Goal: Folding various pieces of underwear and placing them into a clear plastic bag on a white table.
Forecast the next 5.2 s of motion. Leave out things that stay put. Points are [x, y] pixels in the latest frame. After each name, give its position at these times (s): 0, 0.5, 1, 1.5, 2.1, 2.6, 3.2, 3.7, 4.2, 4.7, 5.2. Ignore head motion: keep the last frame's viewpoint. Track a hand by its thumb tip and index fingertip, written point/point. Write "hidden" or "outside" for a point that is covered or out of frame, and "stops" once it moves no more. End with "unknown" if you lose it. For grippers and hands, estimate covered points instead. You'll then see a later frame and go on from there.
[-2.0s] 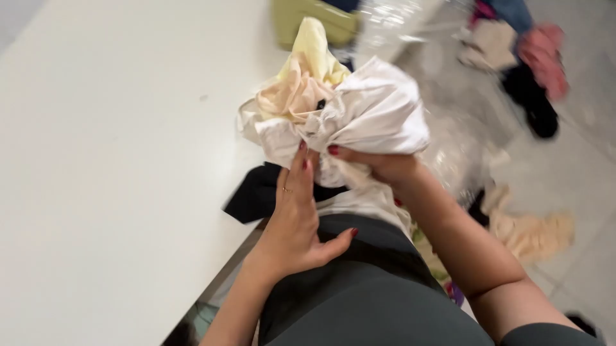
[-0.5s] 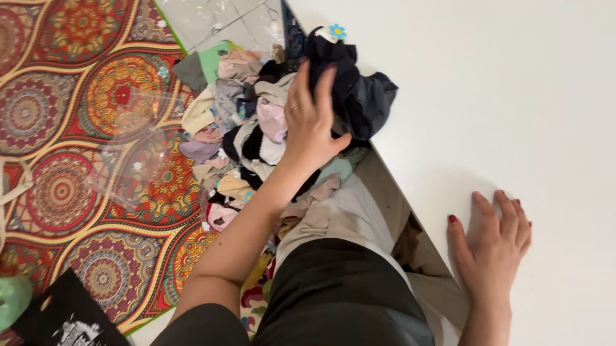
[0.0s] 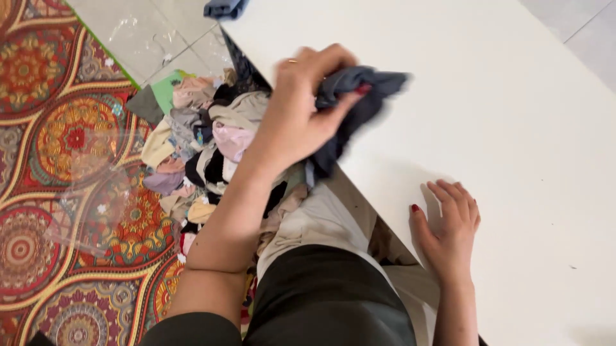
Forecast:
black underwear with white-striped waistband: [354, 108] [525, 192] outside [560, 195] [574, 184] [555, 181] [548, 185] [519, 186] [511, 184] stops
left hand: [358, 100]/[361, 89] [506, 139]/[530, 135] [520, 121]/[546, 139] [494, 217]/[514, 185] [513, 210]/[538, 196] [465, 186]/[500, 175] [456, 152]/[467, 166] [450, 212]/[452, 200] [455, 202]/[448, 194] [452, 189]/[449, 182] [453, 249]/[481, 209]
right hand: [420, 211]/[433, 187] [573, 264]/[573, 254] outside [520, 288]/[551, 267] [476, 282]/[481, 258] [430, 262]/[465, 233] [565, 298]/[557, 291] [557, 250]/[554, 242] [543, 238]/[567, 230] [540, 234]/[585, 227] [472, 227]/[504, 209]

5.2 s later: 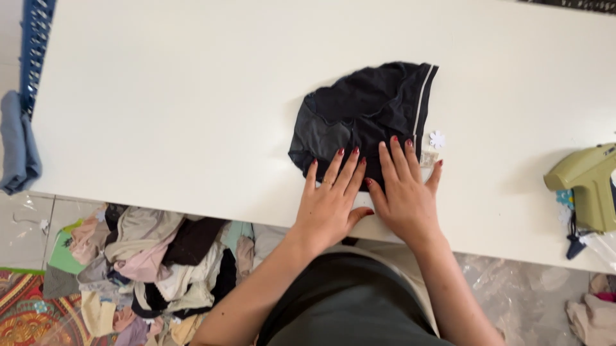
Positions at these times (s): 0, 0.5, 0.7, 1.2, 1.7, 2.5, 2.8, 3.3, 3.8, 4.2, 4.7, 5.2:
black underwear with white-striped waistband: [368, 120] [368, 129] [369, 132] [355, 146] [368, 142] [390, 130] stops
left hand: [371, 207]/[365, 161] [402, 222]/[402, 181] [399, 221]/[400, 181] [396, 219]/[394, 187] [382, 197]/[376, 179] [384, 186]/[386, 163] [377, 187]/[387, 166] [369, 201]/[381, 177] [372, 196]/[379, 178] [373, 198]/[377, 184] [387, 170]/[392, 148] [376, 165]/[387, 149]
right hand: [370, 179]/[382, 144] [422, 91]/[447, 62] [418, 89]/[426, 79] [390, 176]/[386, 167] [403, 191]/[400, 173] [418, 186]/[415, 168] [401, 192]/[399, 179] [403, 203]/[412, 174] [421, 168]/[419, 160] [407, 199]/[406, 172] [409, 194]/[411, 173] [423, 202]/[418, 177]

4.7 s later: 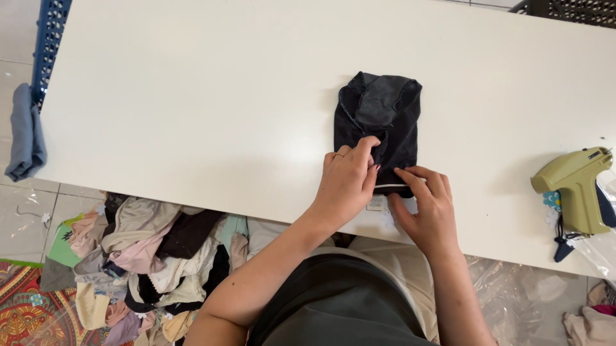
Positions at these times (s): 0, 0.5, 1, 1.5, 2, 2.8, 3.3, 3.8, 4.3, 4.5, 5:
black underwear with white-striped waistband: [377, 131] [380, 129] [378, 130] [375, 136] [378, 168] [376, 169] [374, 165] [375, 164] [377, 180] [382, 184] [384, 183]
left hand: [373, 167]/[377, 145] [363, 163]/[373, 147] [358, 196]/[363, 178] [349, 188]/[357, 181] [356, 204]/[363, 180] [355, 172]/[348, 162] [363, 206]/[367, 201] [344, 198]/[363, 185] [348, 196]/[357, 182] [349, 187]/[356, 170] [350, 167]/[351, 151]
right hand: [396, 191]/[397, 171] [410, 200]/[404, 175] [400, 198]/[392, 180] [408, 194]/[395, 181] [425, 203]/[417, 190] [401, 163]/[417, 147] [409, 207]/[399, 200] [402, 211]/[390, 191] [418, 201]/[412, 186] [420, 192]/[414, 176] [424, 172]/[430, 149]

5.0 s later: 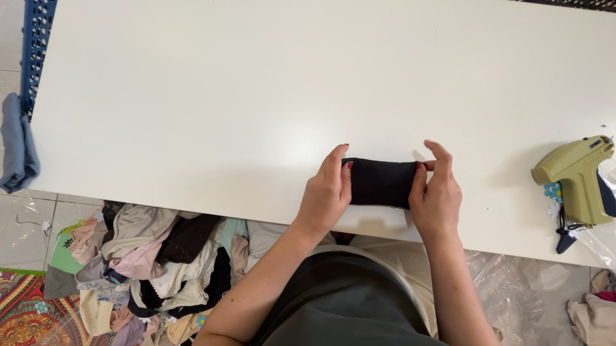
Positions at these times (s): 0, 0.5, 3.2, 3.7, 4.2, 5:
black underwear with white-striped waistband: [381, 183] [374, 179] [398, 83] stops
beige and lilac lace underwear: [138, 227] [138, 227] [138, 227] [138, 227] [138, 219] [229, 213]
right hand: [423, 168]/[428, 145] [407, 155]/[423, 136] [350, 107]/[366, 72] [354, 100]/[371, 60] [356, 116]/[370, 77] [444, 300]/[433, 270]

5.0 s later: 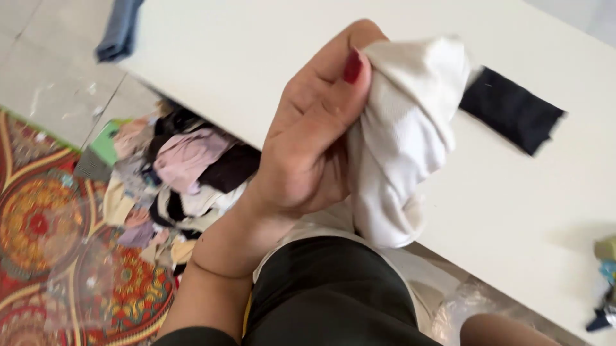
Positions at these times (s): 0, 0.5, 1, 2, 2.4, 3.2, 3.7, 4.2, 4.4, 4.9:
black underwear with white-striped waistband: [511, 110] [511, 110] [511, 110] [511, 110] [511, 110] [511, 110] [498, 107] [397, 62] [360, 55] [360, 57]
beige and lilac lace underwear: [404, 135] [399, 143] [379, 138] [461, 154] [470, 181] [445, 177] [537, 217] [524, 214] [503, 204] [494, 190]
left hand: [353, 75]/[382, 49] [351, 133]/[351, 95] [424, 150]/[424, 134] [483, 83]/[487, 88] [401, 140]/[395, 146] [383, 185]/[394, 187] [489, 158]/[515, 125] [415, 104]/[409, 68] [388, 99]/[372, 63] [483, 167]/[519, 137]
right hand: [505, 317]/[502, 285] [442, 333]/[445, 303] outside/[604, 339] [539, 202]/[537, 211] [555, 240]/[544, 236] [523, 238]/[510, 219] [596, 289]/outside [588, 282]/outside [567, 261]/[611, 208] [565, 242]/[555, 201]

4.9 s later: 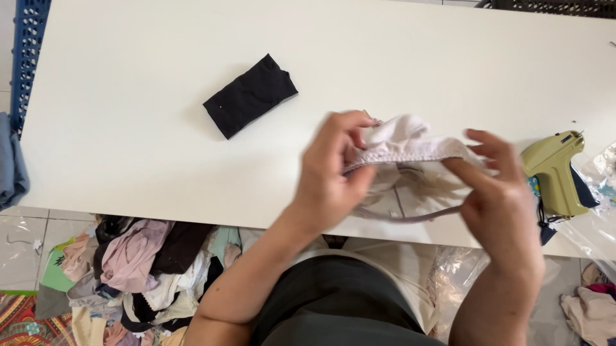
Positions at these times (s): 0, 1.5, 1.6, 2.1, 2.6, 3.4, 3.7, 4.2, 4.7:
beige and lilac lace underwear: [409, 163] [409, 123] stops
clear plastic bag: hidden [496, 285] [496, 285] [497, 291] [488, 284] [483, 295] [443, 260] [335, 168] [300, 130]
left hand: [369, 162]/[372, 131] [419, 193]/[423, 162] [418, 193]/[422, 161] [418, 196]/[421, 164] [415, 195]/[420, 165] [460, 271]/[483, 218] [411, 249]/[412, 248] [254, 157]/[249, 147] [250, 165]/[218, 149]
right hand: [475, 187]/[449, 158] [484, 285]/[503, 298] [468, 285]/[482, 296] [480, 277]/[507, 290] [469, 269]/[478, 281] [520, 330]/[519, 302] [442, 271]/[451, 225] [435, 200]/[431, 186] [420, 136]/[432, 104]

